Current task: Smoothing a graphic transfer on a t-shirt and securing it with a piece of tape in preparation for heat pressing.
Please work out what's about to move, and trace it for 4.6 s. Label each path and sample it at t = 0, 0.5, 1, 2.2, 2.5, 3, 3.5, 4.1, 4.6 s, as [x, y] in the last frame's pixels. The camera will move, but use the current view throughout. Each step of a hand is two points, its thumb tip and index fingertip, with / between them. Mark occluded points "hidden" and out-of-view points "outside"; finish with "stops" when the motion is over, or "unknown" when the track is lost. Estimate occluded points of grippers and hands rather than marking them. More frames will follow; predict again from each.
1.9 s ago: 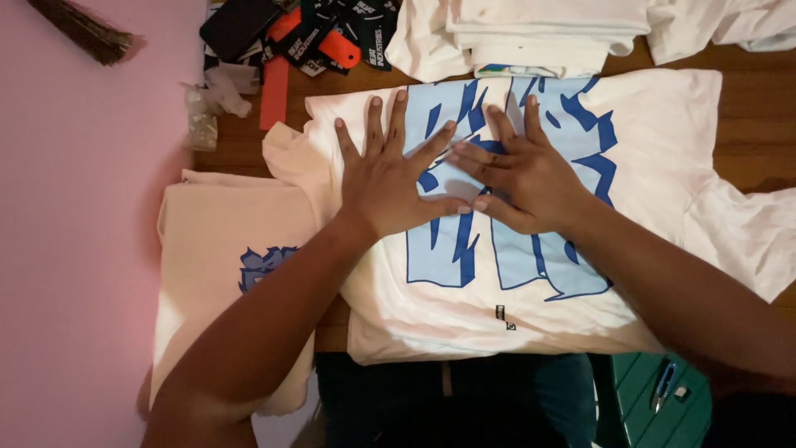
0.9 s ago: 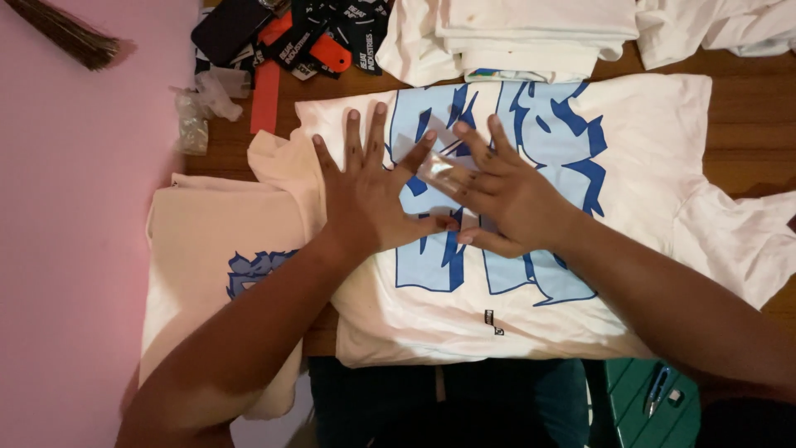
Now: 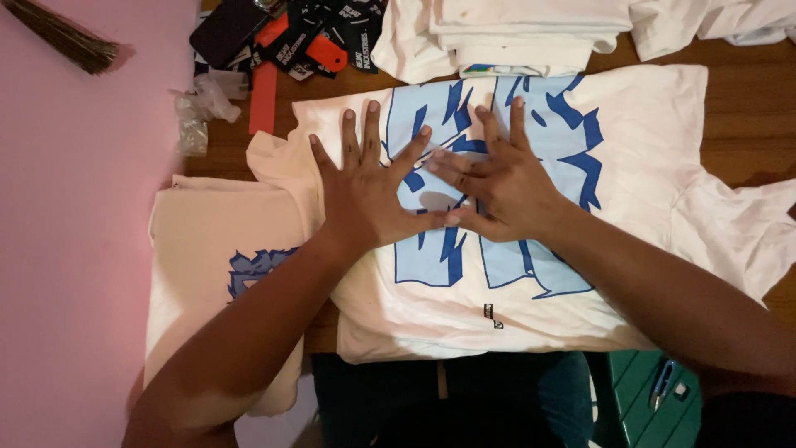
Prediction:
loop of clear tape: [446, 164] [460, 151] [480, 135] [458, 195] [464, 182] [466, 145] [505, 121] [431, 172] [428, 180]
left hand: [456, 219]/[426, 126] [456, 218]/[427, 126] [456, 219]/[424, 124] [453, 220]/[426, 124] [456, 224]/[426, 125] [457, 224]/[426, 124] [458, 225]/[426, 125] [432, 219]/[408, 132] [431, 219]/[408, 131]
right hand: [447, 218]/[428, 162] [456, 198]/[445, 148] [485, 206]/[464, 132] [478, 243]/[447, 204] [476, 215]/[451, 184] [465, 193]/[448, 143] [499, 161]/[486, 103] [443, 230]/[419, 173] [442, 239]/[410, 183]

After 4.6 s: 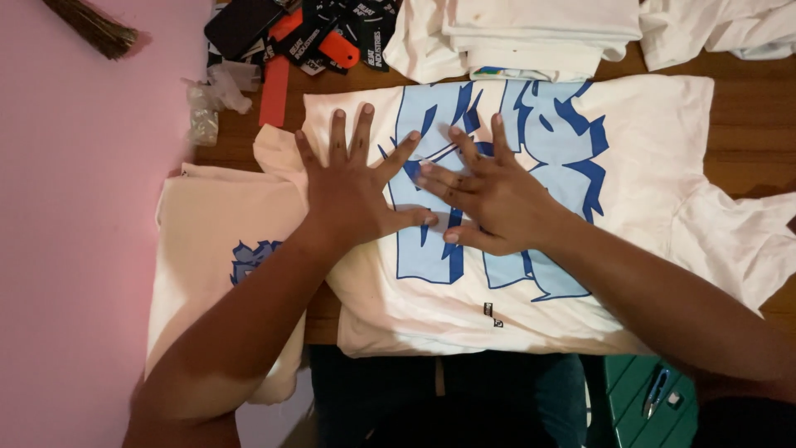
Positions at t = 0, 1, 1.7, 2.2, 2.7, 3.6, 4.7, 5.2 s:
loop of clear tape: [434, 178] [454, 165] [437, 172] [442, 173] [475, 144] [454, 183] [462, 201] [452, 221]
left hand: [435, 217]/[415, 130] [448, 211]/[440, 128] [444, 219]/[432, 128] [446, 219]/[432, 128] [449, 224]/[433, 128] [449, 236]/[432, 129] [454, 251]/[459, 152] [452, 264]/[459, 152]
right hand: [446, 237]/[416, 180] [458, 221]/[434, 170] [443, 224]/[421, 168] [449, 224]/[428, 170] [469, 205]/[459, 136] [469, 238]/[436, 187] [473, 256]/[445, 201] [481, 277]/[444, 224]

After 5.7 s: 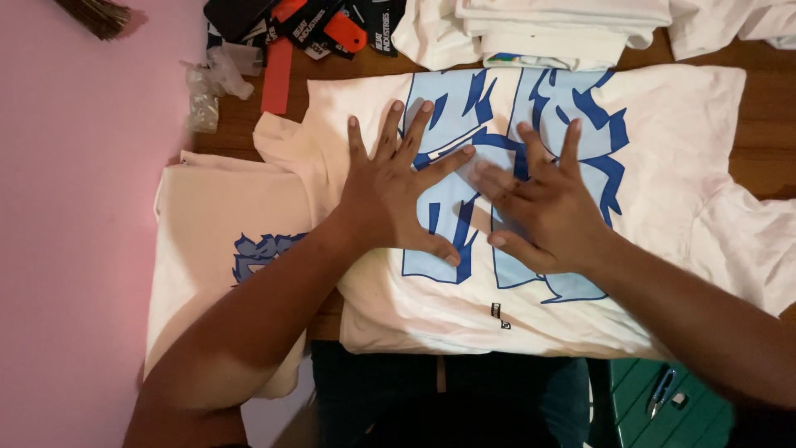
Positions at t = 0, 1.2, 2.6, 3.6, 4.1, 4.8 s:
loop of clear tape: [488, 179] [510, 164] [510, 163] [460, 220] [455, 228] [492, 186]
left hand: [460, 265]/[470, 146] [455, 273]/[472, 143] [459, 274]/[466, 158] [466, 283]/[418, 197] [468, 291]/[416, 193] [465, 274]/[417, 194]
right hand: [490, 237]/[469, 173] [511, 240]/[494, 164] [521, 208]/[495, 152] [479, 307]/[439, 236] [472, 289]/[437, 230] [502, 260]/[480, 198]

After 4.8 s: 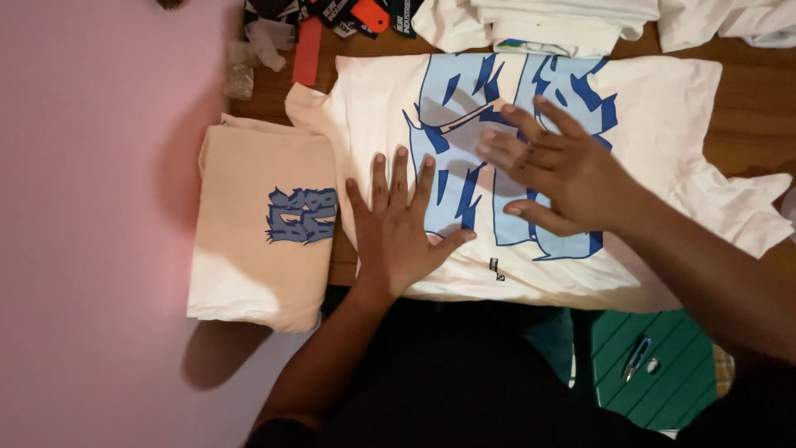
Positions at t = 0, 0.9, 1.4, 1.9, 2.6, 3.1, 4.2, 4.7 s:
loop of clear tape: [498, 148] [459, 192] [479, 170] [456, 191] [476, 174] [452, 197] [460, 196] [450, 201]
right hand: [503, 211]/[487, 160] [454, 241]/[449, 188] [467, 222]/[472, 162] [454, 243]/[441, 183] [465, 218]/[466, 168] [453, 246]/[437, 196] [457, 251]/[443, 191] [448, 250]/[435, 198]

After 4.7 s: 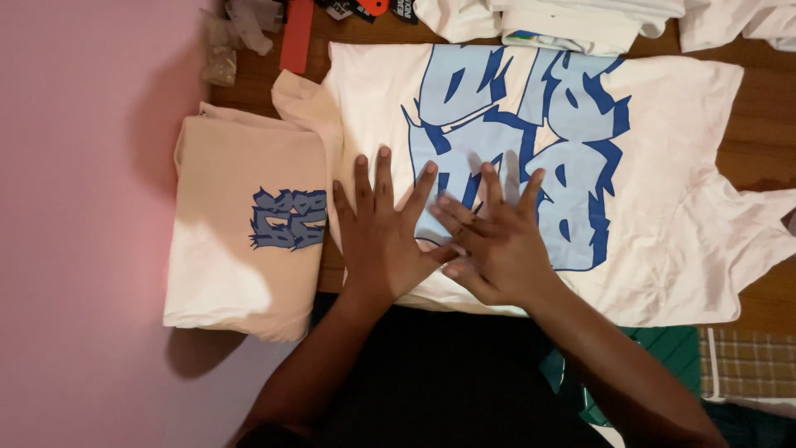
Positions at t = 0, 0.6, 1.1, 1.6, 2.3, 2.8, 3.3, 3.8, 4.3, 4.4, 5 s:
loop of clear tape: [448, 213] [452, 210] [475, 194] [471, 195] [447, 216] [448, 216] [475, 186] [468, 234] [474, 225] [482, 222] [482, 221]
left hand: [463, 249]/[432, 163] [460, 246]/[431, 164] [465, 246]/[432, 163] [468, 244]/[430, 162] [465, 244]/[432, 163] [463, 242]/[432, 163] [466, 241]/[430, 163] [468, 265]/[434, 179] [467, 271]/[433, 180] [465, 271]/[433, 180] [485, 261]/[473, 166]
right hand: [443, 267]/[432, 209] [450, 259]/[438, 205] [468, 241]/[462, 185] [463, 239]/[457, 185] [449, 264]/[431, 214] [448, 263]/[432, 211] [460, 237]/[466, 177] [475, 299]/[453, 239] [475, 278]/[461, 223] [484, 282]/[466, 223] [494, 281]/[470, 223]

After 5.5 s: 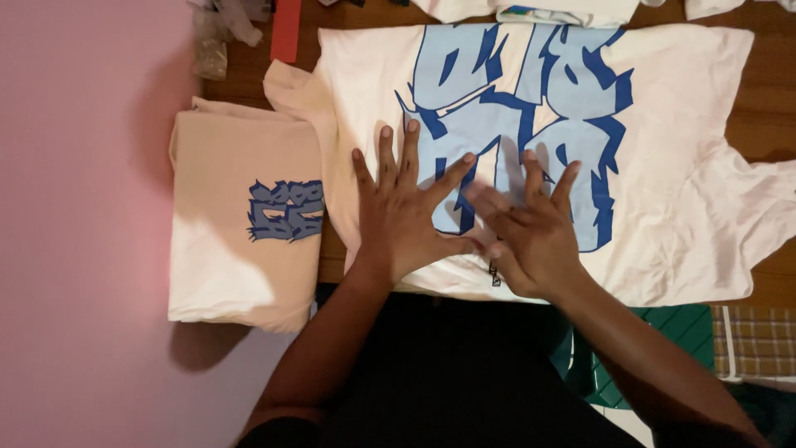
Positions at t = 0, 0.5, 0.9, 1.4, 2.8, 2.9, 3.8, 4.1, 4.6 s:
loop of clear tape: [484, 199] [469, 214] [472, 213] [469, 224] [417, 215] [417, 215] [425, 174] [424, 213] [425, 184]
left hand: [486, 243]/[470, 151] [486, 247]/[470, 151] [487, 249]/[471, 149] [483, 250]/[472, 154] [451, 239]/[383, 158] [453, 244]/[380, 157] [452, 246]/[379, 157] [454, 248]/[382, 157] [456, 253]/[379, 157]
right hand: [490, 244]/[472, 192] [479, 269]/[456, 212] [487, 260]/[458, 217] [486, 268]/[456, 223] [446, 266]/[405, 222] [440, 262]/[401, 218] [437, 222]/[410, 170] [452, 264]/[411, 217] [444, 225]/[412, 186]

